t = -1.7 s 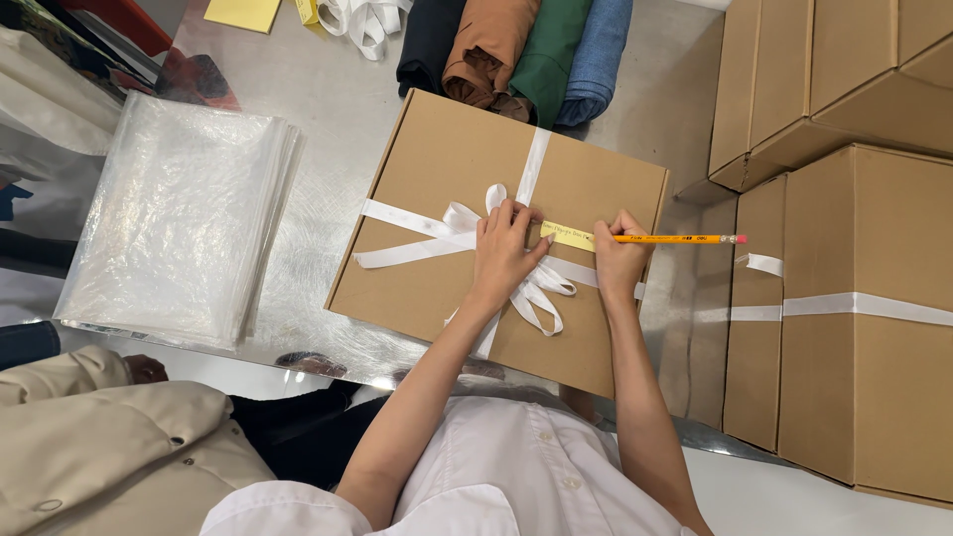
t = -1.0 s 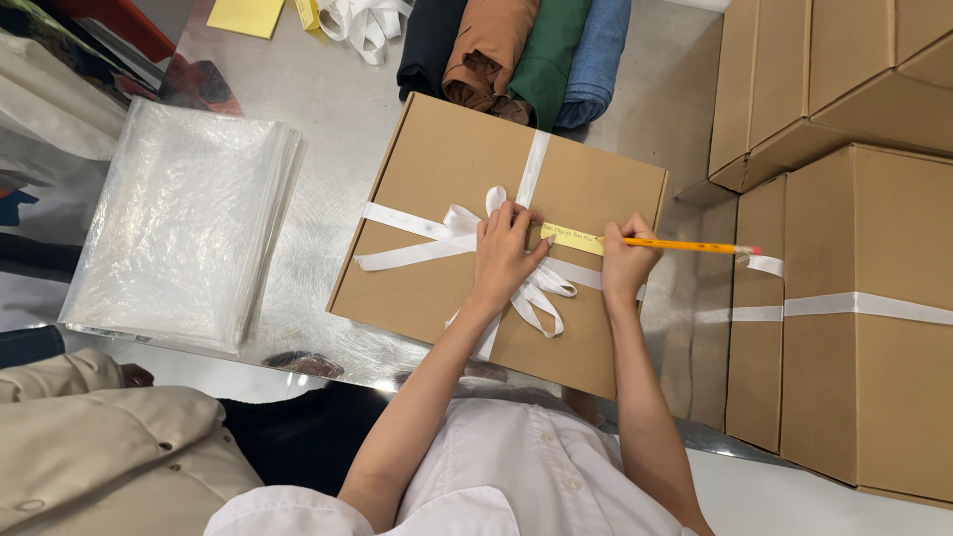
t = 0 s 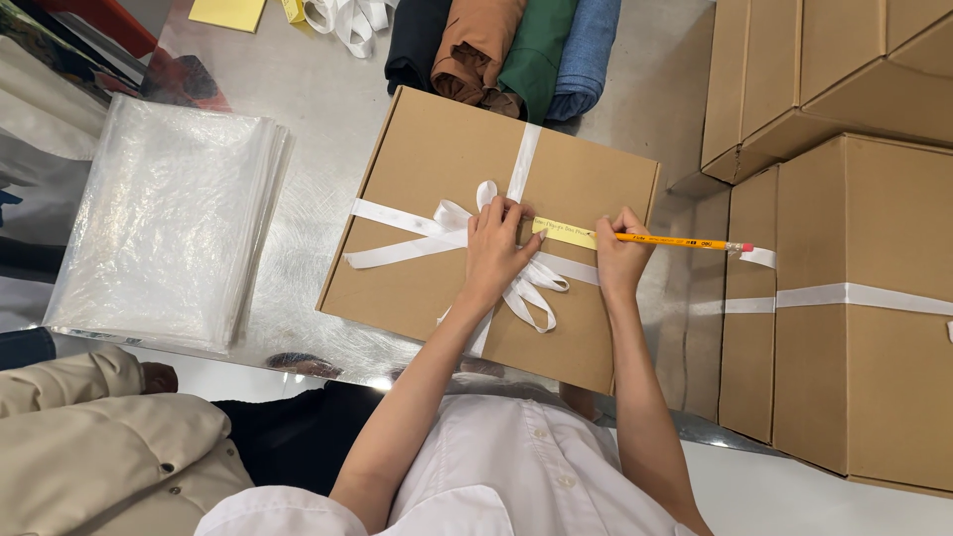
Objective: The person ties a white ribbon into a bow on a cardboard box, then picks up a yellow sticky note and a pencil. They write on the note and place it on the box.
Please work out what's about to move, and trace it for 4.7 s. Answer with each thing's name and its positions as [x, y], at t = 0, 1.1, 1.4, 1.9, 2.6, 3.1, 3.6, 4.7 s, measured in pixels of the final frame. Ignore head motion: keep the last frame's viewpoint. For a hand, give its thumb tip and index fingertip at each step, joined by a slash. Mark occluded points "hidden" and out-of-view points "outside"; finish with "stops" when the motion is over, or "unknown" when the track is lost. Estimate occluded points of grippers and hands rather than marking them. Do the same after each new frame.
yellow pencil with pink eraser: [677, 241] [681, 241] [701, 251] [639, 216] [617, 219] [617, 221] stops
right hand: [607, 223]/[612, 241] [607, 228]/[610, 241] [618, 226]/[624, 240] [559, 209]/[567, 223] [551, 211]/[558, 226] stops

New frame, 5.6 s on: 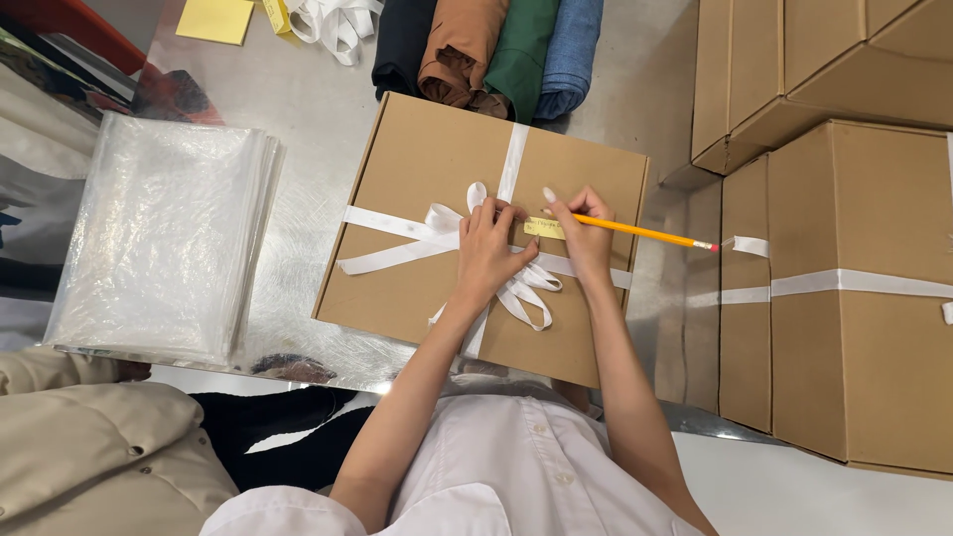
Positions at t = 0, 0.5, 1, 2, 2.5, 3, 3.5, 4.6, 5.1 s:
right hand: [546, 195]/[563, 210] [550, 204]/[563, 218] [551, 209]/[561, 224] [555, 208]/[563, 222] [554, 204]/[562, 214] [554, 207]/[562, 216] [554, 209]/[561, 216] [558, 203]/[553, 218] [563, 212]/[574, 225]

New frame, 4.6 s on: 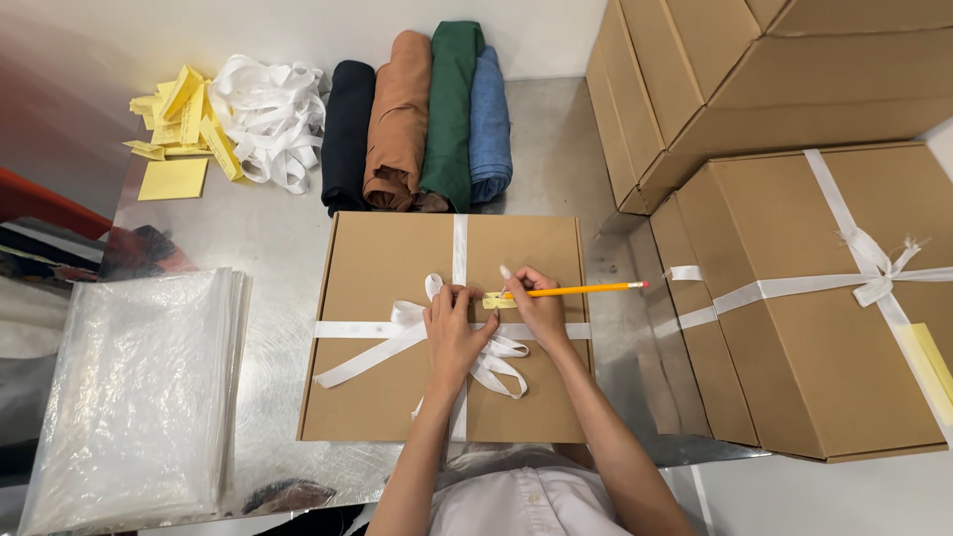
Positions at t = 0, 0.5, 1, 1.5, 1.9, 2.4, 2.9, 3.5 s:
right hand: [504, 274]/[503, 288] [512, 280]/[524, 289] [507, 284]/[515, 299] [506, 286]/[517, 301] [507, 282]/[515, 297] [511, 284]/[519, 299] [512, 287]/[520, 300] [514, 289]/[529, 300]

